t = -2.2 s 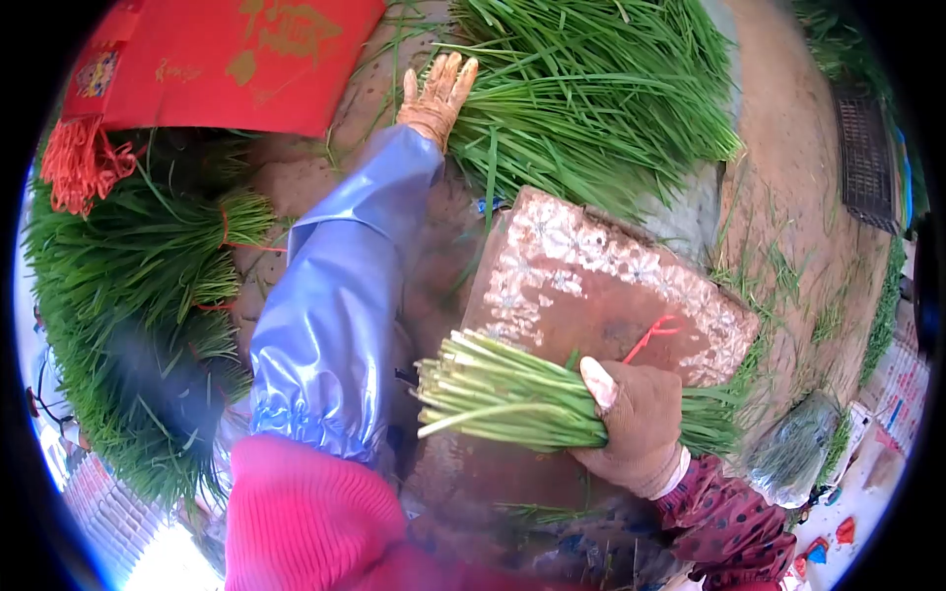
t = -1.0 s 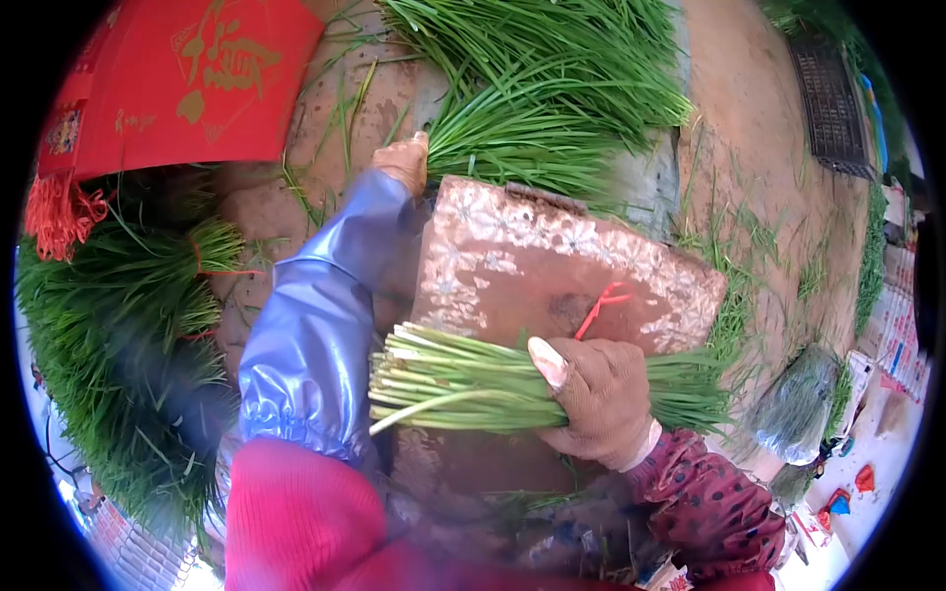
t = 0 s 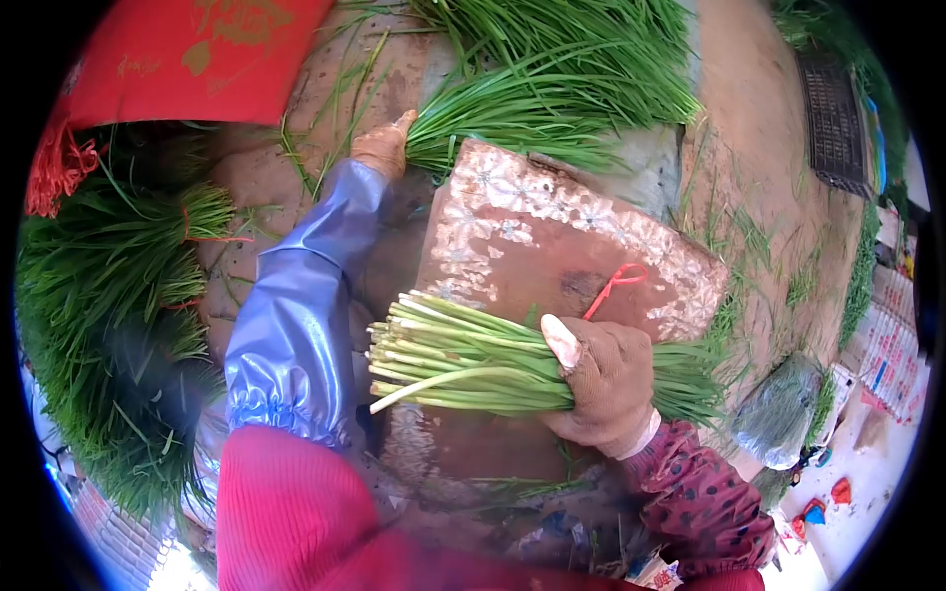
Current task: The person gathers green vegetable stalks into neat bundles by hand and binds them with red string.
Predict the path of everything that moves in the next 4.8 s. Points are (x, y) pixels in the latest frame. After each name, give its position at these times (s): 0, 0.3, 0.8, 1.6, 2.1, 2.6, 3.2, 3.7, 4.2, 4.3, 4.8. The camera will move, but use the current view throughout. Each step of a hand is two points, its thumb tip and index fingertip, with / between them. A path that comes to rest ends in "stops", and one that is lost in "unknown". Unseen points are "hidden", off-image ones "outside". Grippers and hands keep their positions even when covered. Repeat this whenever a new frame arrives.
neat bundle of trimmed green chives: (540, 369) (541, 364) (562, 358) (679, 238) stops
loose bunch of long green chives: (503, 118) (506, 113) (407, 131) outside outside hidden outside outside outside outside outside
left hand: (395, 148)/(410, 110) (399, 147)/(411, 119) (269, 145)/(285, 110) outside outside unknown
right hand: (548, 391)/(549, 326) (549, 391)/(553, 328) (544, 404)/(564, 342) outside/(421, 585) outside outside outside outside outside outside (482, 501)/(444, 509)

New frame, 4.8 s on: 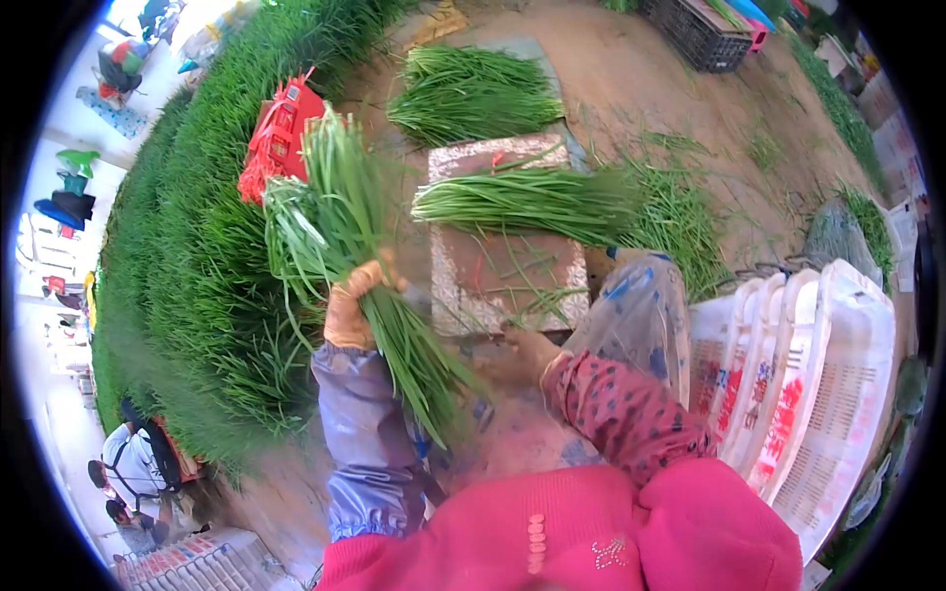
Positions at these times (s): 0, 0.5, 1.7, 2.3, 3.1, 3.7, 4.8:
loose bunch of long green chives: (362, 266) (380, 246) (455, 361) (448, 391) (423, 370) (444, 379) (448, 384)
left hand: (371, 269)/(386, 253) (408, 306)/(412, 291) (445, 435)/(457, 412) (412, 453)/(429, 429) (353, 402)/(387, 350) (358, 392)/(412, 354) (352, 389)/(437, 366)
right hand: (504, 323)/(480, 337) (518, 302)/(505, 310) (468, 306)/(462, 270) (620, 227)/(643, 209) (568, 291)/(561, 268) (494, 324)/(488, 276) (550, 313)/(560, 298)

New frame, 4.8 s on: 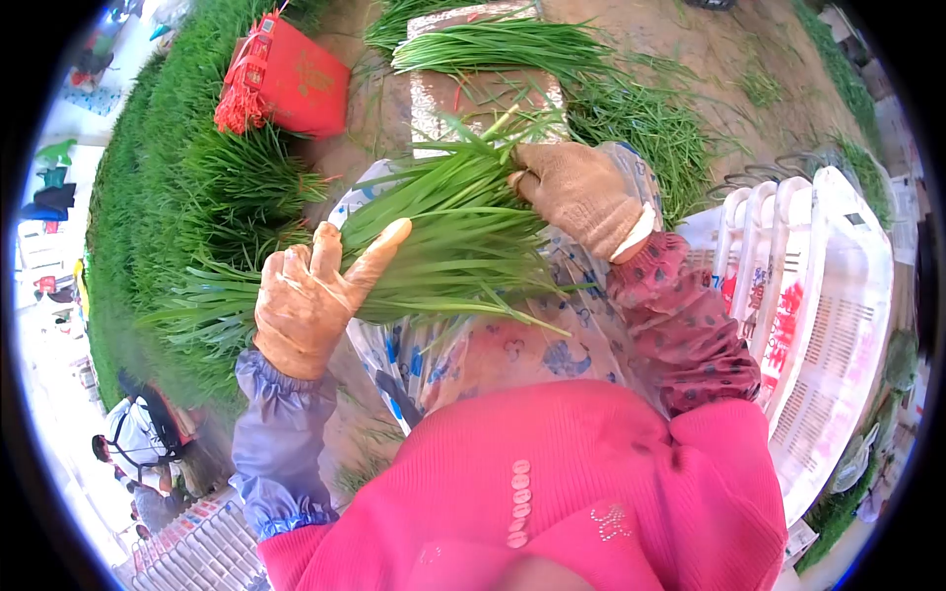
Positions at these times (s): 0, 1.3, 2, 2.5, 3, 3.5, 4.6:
loose bunch of long green chives: (414, 244) (435, 266) (410, 229) (407, 221) (393, 215) (380, 208) (391, 213)
left hand: (313, 258)/(399, 219) (327, 258)/(412, 238) (355, 270)/(351, 216) (364, 291)/(364, 270) (355, 297)/(366, 267) (369, 291)/(372, 258) (368, 288)/(371, 285)
right hand: (524, 178)/(535, 166) (432, 197)/(399, 140) (548, 146)/(534, 144) (531, 142)/(517, 109) (573, 76)/(565, 80) (434, 203)/(445, 189) (513, 133)/(514, 131)

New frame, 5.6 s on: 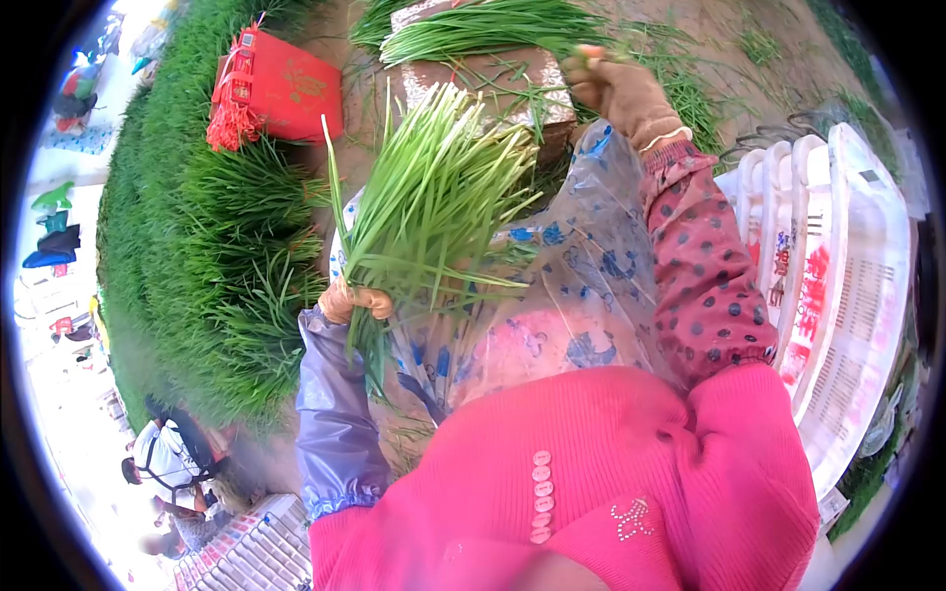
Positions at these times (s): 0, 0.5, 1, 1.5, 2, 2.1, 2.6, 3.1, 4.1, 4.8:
loose bunch of long green chives: (414, 214) (417, 215) (401, 214) (393, 208) (390, 213) (385, 207) (375, 108) (503, 240) (501, 249) (484, 262)
left hand: (377, 298)/(394, 275) (379, 296)/(398, 271) (379, 292)/(405, 259) (376, 289)/(402, 263) (374, 285)/(400, 262) (369, 277)/(395, 255) (373, 201)/(378, 177) (440, 336)/(457, 265) (492, 300)/(501, 259) (490, 300)/(486, 276)
right hand: (584, 59)/(570, 56) (501, 63)/(500, 69) (458, 165)/(479, 156) (585, 81)/(589, 85) (544, 82)/(540, 81) (584, 66)/(580, 61) (436, 149)/(426, 170) (510, 129)/(447, 140) (509, 68)/(473, 98) (489, 153)/(499, 143)

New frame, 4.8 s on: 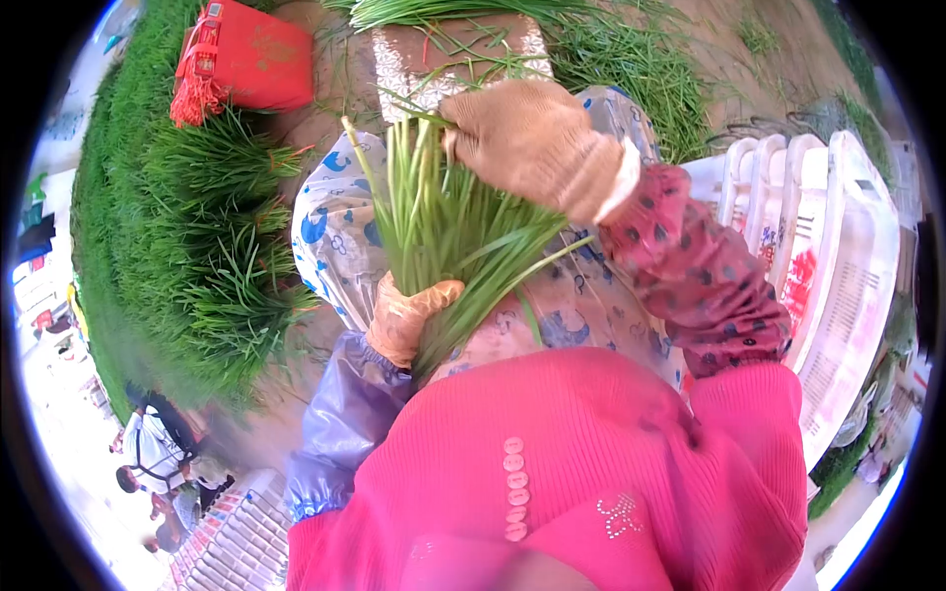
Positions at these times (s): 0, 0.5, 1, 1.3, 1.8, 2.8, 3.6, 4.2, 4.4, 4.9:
loose bunch of long green chives: (451, 244) (442, 239) (443, 240) (426, 248) (431, 244) (452, 239) (429, 279) (430, 253) stops
left hand: (456, 285)/(453, 258) (456, 291)/(444, 255) (435, 292)/(430, 247) (419, 294)/(422, 251) (403, 284)/(416, 259) (407, 278)/(427, 267) (368, 273)/(415, 244) (424, 298)/(436, 261) (416, 299)/(437, 258) (422, 313)/(442, 261)
right hand: (457, 131)/(469, 118) (469, 149)/(502, 143) (571, 106)/(591, 78) (503, 182)/(511, 158) (594, 58)/(599, 36) (628, 72)/(630, 80) (388, 168)/(378, 181) (475, 82)/(454, 89) (461, 210)/(449, 210) (452, 166)/(444, 166)

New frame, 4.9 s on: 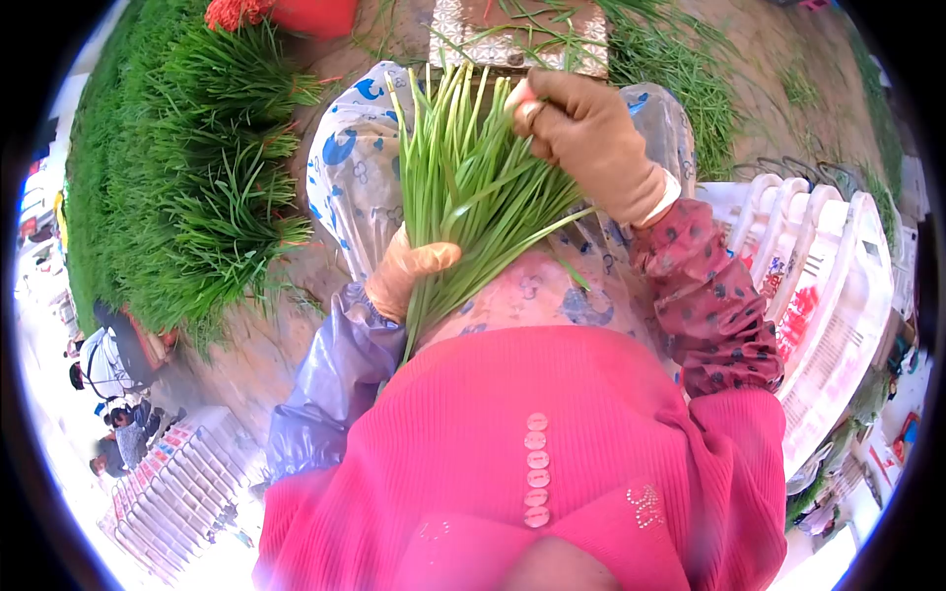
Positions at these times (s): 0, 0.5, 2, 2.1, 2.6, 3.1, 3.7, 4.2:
loose bunch of long green chives: (466, 192) (480, 201) (459, 202) (456, 165) (376, 171) (357, 182) (325, 202) (342, 201)
left hand: (453, 251)/(476, 205) (451, 269)/(462, 216) (459, 241)/(381, 146) (478, 220)/(378, 155) (432, 201)/(365, 160) (288, 264)/(213, 240) (260, 181)/(314, 75) (289, 182)/(339, 82)
right hand: (526, 107)/(518, 104) (767, 74)/(766, 58) (510, 112)/(462, 84) (480, 112)/(441, 83) (254, 204)/(250, 161) unknown

